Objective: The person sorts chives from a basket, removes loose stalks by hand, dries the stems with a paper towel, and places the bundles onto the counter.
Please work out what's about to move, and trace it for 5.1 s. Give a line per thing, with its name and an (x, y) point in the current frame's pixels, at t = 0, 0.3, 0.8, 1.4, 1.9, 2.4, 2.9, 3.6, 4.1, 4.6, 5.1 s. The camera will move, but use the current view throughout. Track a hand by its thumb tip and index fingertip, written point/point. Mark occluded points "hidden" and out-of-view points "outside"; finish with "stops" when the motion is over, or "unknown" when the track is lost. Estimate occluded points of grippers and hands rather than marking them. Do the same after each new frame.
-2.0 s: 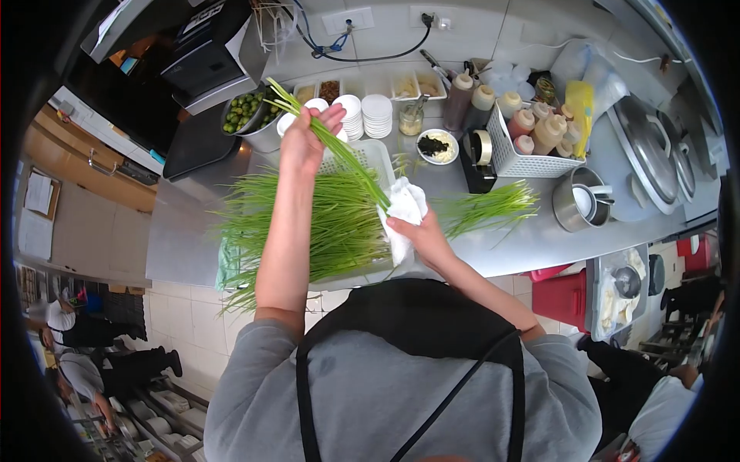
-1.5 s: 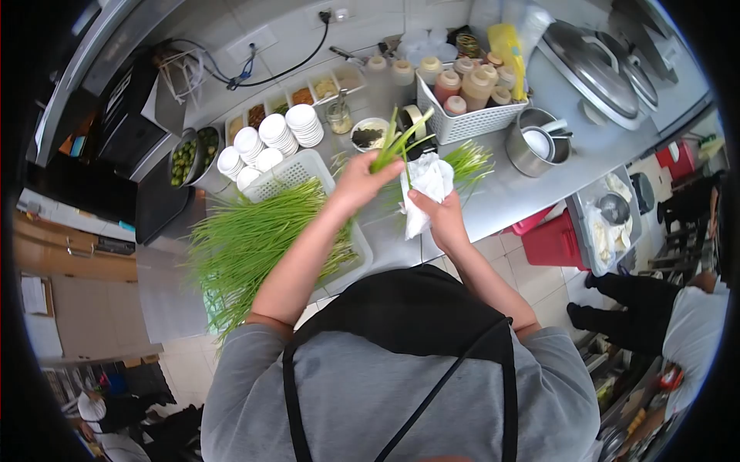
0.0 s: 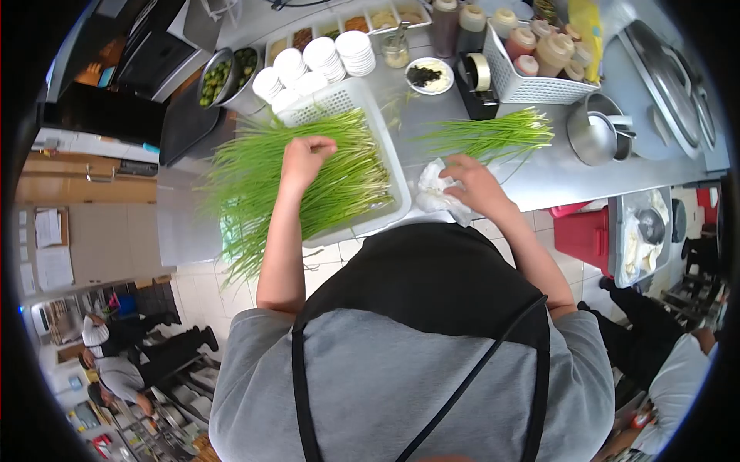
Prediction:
white paper towel: (439, 191) (423, 191) stops
bunch of chives: hidden hidden (275, 172) (279, 171) (286, 169) (284, 165) (286, 167) (292, 159) (292, 154) (296, 155) (301, 150)
left hand: (335, 148)/(333, 143) (328, 187)/(321, 176) (279, 178)/(272, 183) (281, 176)/(286, 184) (289, 175)/(293, 183) (285, 174)/(289, 181) (302, 169)/(296, 163) (299, 162)/(296, 164) (298, 159)/(292, 154) (306, 156)/(302, 153) (309, 156)/(303, 150)
right hand: (450, 192)/(444, 176) (432, 169)/(430, 154) (367, 165)/(359, 154) (309, 168)/(309, 162) (307, 165)/(310, 162) (327, 130)/(329, 128) (330, 108)/(333, 104) (356, 114)/(350, 111) (325, 153)/(326, 152) (327, 126)/(329, 125) (358, 97)/(356, 95)

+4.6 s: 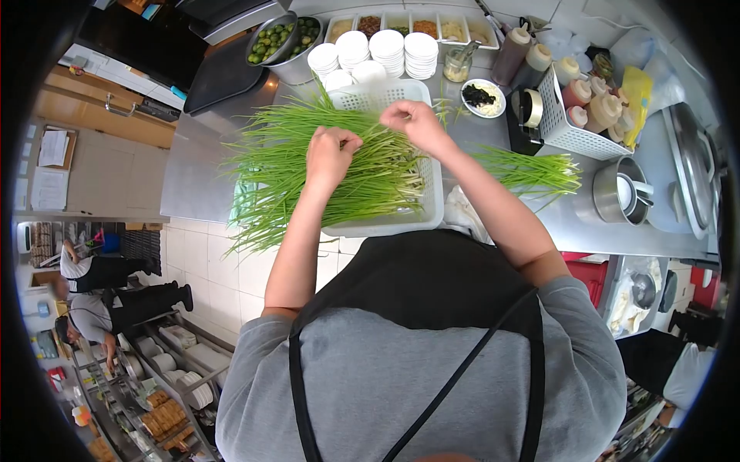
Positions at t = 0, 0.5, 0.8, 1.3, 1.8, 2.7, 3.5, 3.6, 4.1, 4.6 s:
bunch of chives: (347, 139) (346, 135) (342, 125) (342, 125) (321, 123) (349, 121) (346, 127) (345, 129) (350, 138) (352, 130)
left hand: (358, 143)/(353, 139) (354, 143)/(348, 136) (342, 132)/(340, 129) (346, 127)/(343, 123) (331, 114)/(330, 111) (363, 126)/(356, 131) (355, 134)/(345, 140) (353, 137)/(339, 144) (356, 146)/(350, 151) (360, 138)/(356, 147)
right hand: (387, 119)/(388, 119) (423, 100)/(421, 97) (439, 98)/(443, 96) (341, 155)/(342, 151) (373, 136)/(375, 134) (370, 125)/(368, 123) (376, 132)/(375, 132) (379, 148)/(378, 148) (380, 153)/(380, 148) (369, 137)/(371, 135)

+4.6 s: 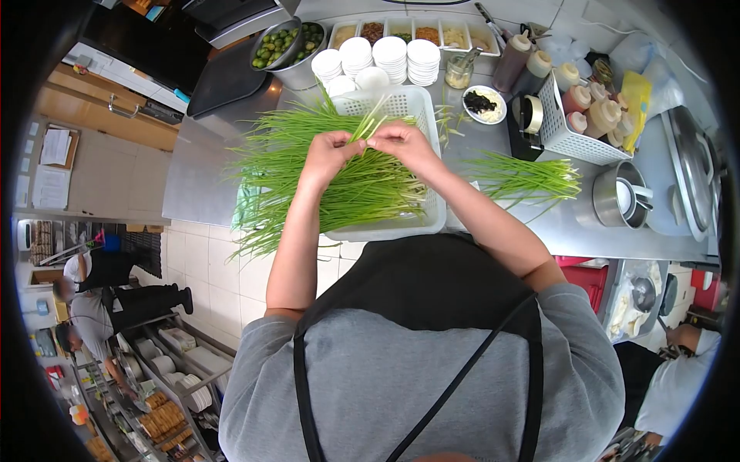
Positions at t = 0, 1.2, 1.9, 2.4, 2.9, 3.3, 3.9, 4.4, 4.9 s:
bunch of chives: (356, 135) (346, 131) (354, 134) (346, 132) (348, 133) (327, 124) (340, 132) (333, 128) (344, 134)
left hand: (363, 143)/(359, 152) (355, 138)/(353, 143) (363, 142)/(365, 144) (357, 136)/(363, 143) (357, 140)/(361, 142) (339, 128)/(342, 131) (350, 137)/(350, 141) (344, 136)/(344, 140) (350, 137)/(346, 136)
right hand: (372, 142)/(375, 141) (456, 109)/(458, 102) (385, 129)/(377, 118) (384, 130)/(385, 120) (385, 121)/(386, 122) (380, 149)/(379, 148) (383, 149)/(382, 147) (387, 121)/(388, 117) (379, 125)/(380, 125)

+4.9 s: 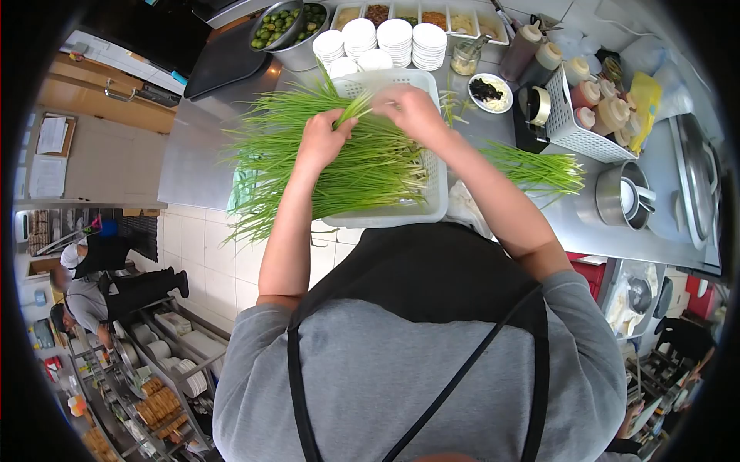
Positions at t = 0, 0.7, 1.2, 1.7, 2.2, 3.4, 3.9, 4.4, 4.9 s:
left hand: (351, 120)/(347, 119) (354, 135)/(353, 131) (349, 130)/(348, 135) (344, 131)/(344, 139) (346, 127)/(348, 127) (361, 130)/(359, 132) stops
right hand: (382, 108)/(383, 108) (384, 128)/(385, 123) (399, 103)/(399, 91) (404, 108)/(404, 96) (387, 122)/(388, 115) (417, 92)/(412, 88) (405, 98)/(402, 99) (456, 88)/(451, 84) (465, 97)/(461, 87)

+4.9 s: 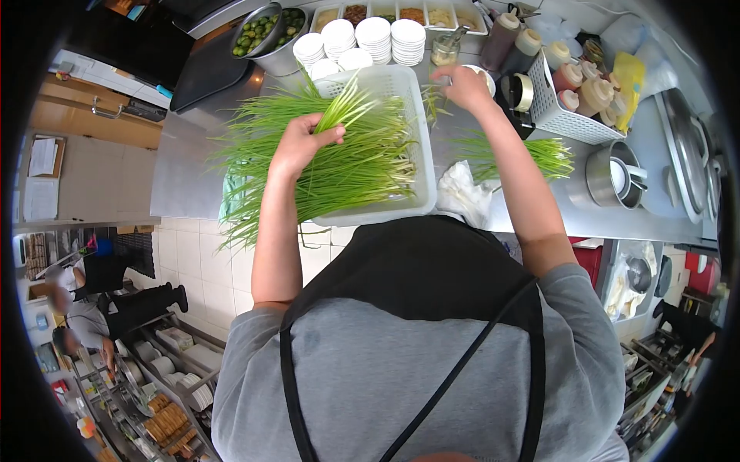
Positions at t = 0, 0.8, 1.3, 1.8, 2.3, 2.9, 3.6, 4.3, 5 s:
white paper towel: (465, 192) (508, 136) (435, 94) (422, 131) (416, 108) (383, 148) (547, 159) (625, 217) (456, 195)
bunch of chives: (328, 120) (342, 88) (399, 128) (392, 100) (408, 88) (344, 96) (347, 61) hidden hidden
left hand: (344, 129)/(343, 129) (345, 96)/(350, 106) (405, 128)/(402, 129) (396, 110)/(399, 122) (402, 124)/(404, 137) (322, 53)/(350, 59) outside/(328, 5) (544, 115)/(539, 112) (338, 138)/(339, 132)
right hand: (447, 88)/(442, 79) (489, 152)/(503, 145) (408, 93)/(423, 93) (426, 106)/(426, 98) (407, 101)/(425, 97) (372, 137)/(384, 127) (531, 159)/(544, 157) (617, 210)/(623, 216) (464, 174)/(470, 164)

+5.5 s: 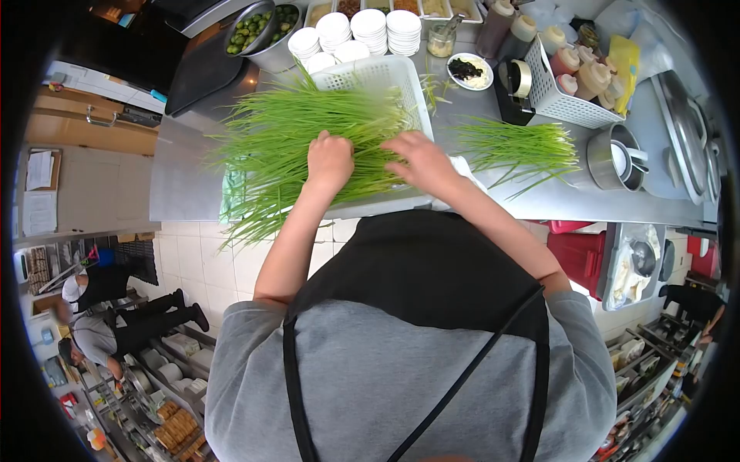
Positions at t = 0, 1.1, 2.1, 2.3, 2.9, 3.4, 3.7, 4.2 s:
bunch of chives: hidden (310, 124) (341, 140) (327, 122) (337, 120) (335, 120) stops
left hand: (346, 155)/(344, 153) (307, 131)/(310, 131) (336, 149)/(334, 146) (331, 130)/(329, 127) (340, 132)/(337, 127) (334, 130)/(336, 125) stops
right hand: (396, 157)/(394, 144) (351, 123)/(352, 120) (399, 131)/(395, 118) (367, 137)/(371, 127) (349, 121)/(354, 118) (363, 110)/(368, 108) (386, 94)/(385, 95) (379, 90)/(381, 84)

